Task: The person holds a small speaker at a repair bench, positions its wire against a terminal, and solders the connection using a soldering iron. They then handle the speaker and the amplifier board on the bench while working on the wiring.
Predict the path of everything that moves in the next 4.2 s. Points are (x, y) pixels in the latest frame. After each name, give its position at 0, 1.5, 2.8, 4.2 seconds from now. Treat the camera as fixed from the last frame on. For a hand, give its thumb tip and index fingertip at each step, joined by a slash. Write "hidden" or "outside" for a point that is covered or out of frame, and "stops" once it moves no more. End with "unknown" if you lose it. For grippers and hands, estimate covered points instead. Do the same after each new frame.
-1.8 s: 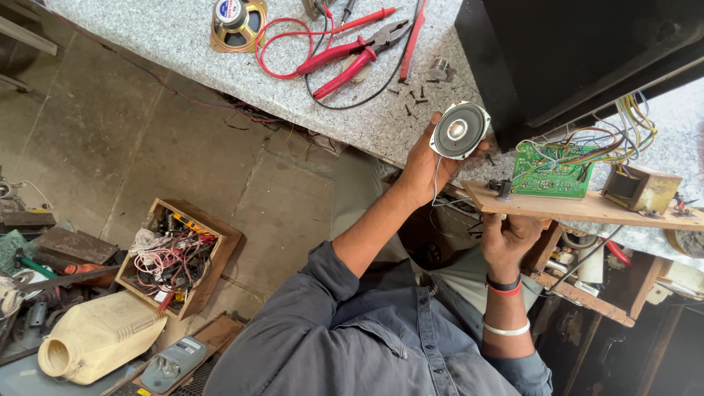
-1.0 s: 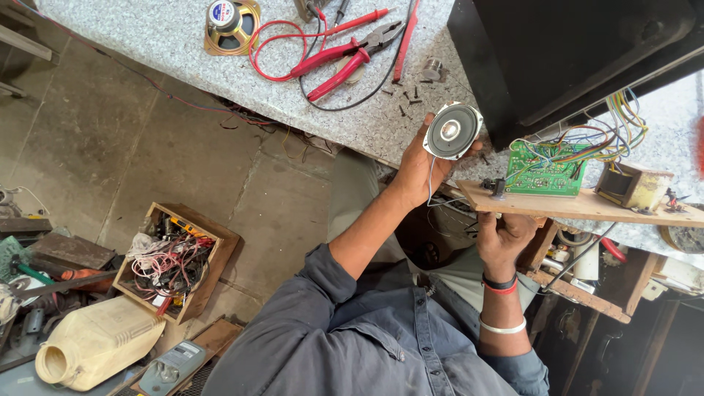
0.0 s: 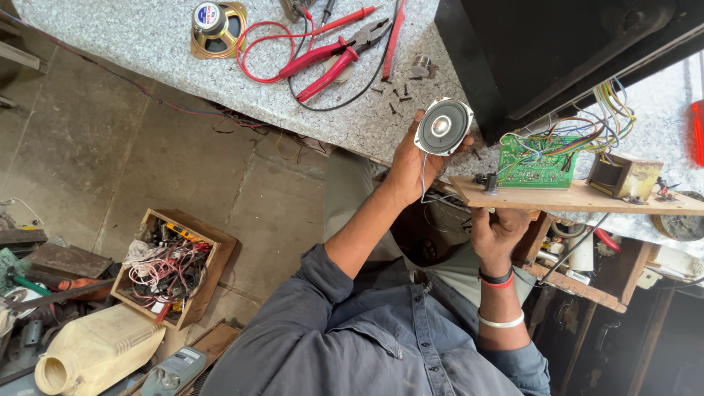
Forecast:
small grey speaker with silver frame: (443, 126) (438, 130) (423, 131) (443, 126)
left hand: (417, 113)/(455, 112) (413, 117)/(448, 116) (412, 123)/(434, 118) (417, 111)/(455, 112)
right hand: (475, 199)/(480, 198) (474, 202)/(474, 203) (462, 210)/(463, 202) (476, 197)/(476, 192)

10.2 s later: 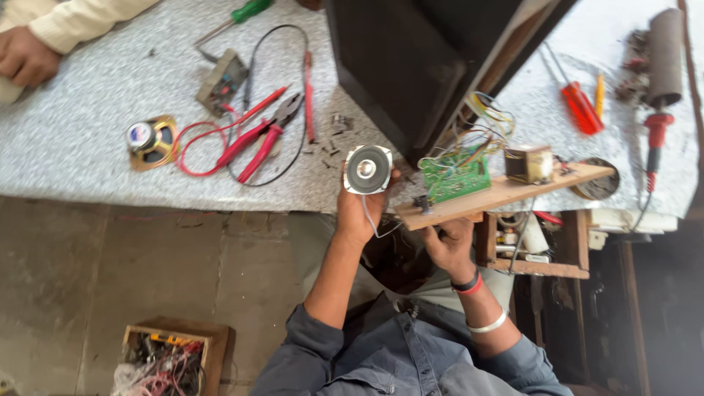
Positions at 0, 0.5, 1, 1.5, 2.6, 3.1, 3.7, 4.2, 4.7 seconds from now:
small grey speaker with silver frame: (367, 169) (364, 172) (356, 174) (354, 175) (370, 168) stops
left hand: (347, 163)/(375, 157) (345, 166)/(369, 157) (345, 171)/(363, 161) (340, 170)/(360, 160) (346, 164)/(375, 154) stops

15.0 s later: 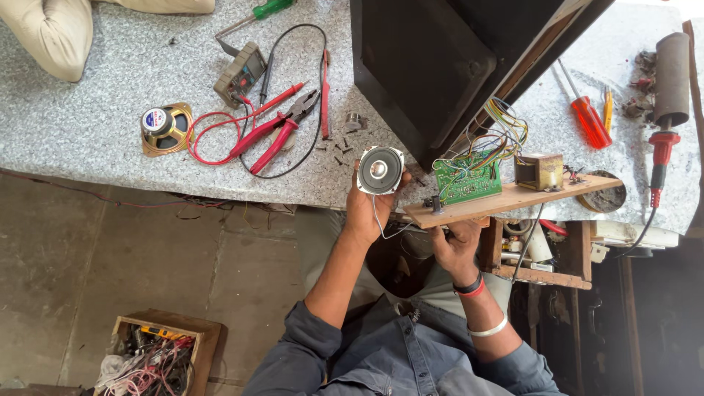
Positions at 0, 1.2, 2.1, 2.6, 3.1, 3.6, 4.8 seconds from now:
right hand: (430, 223)/(432, 220) (433, 222)/(433, 218) (434, 215)/(433, 217) (434, 216)/(432, 216) (436, 217)/(434, 217) (435, 216)/(434, 218) (604, 244)/(628, 261)

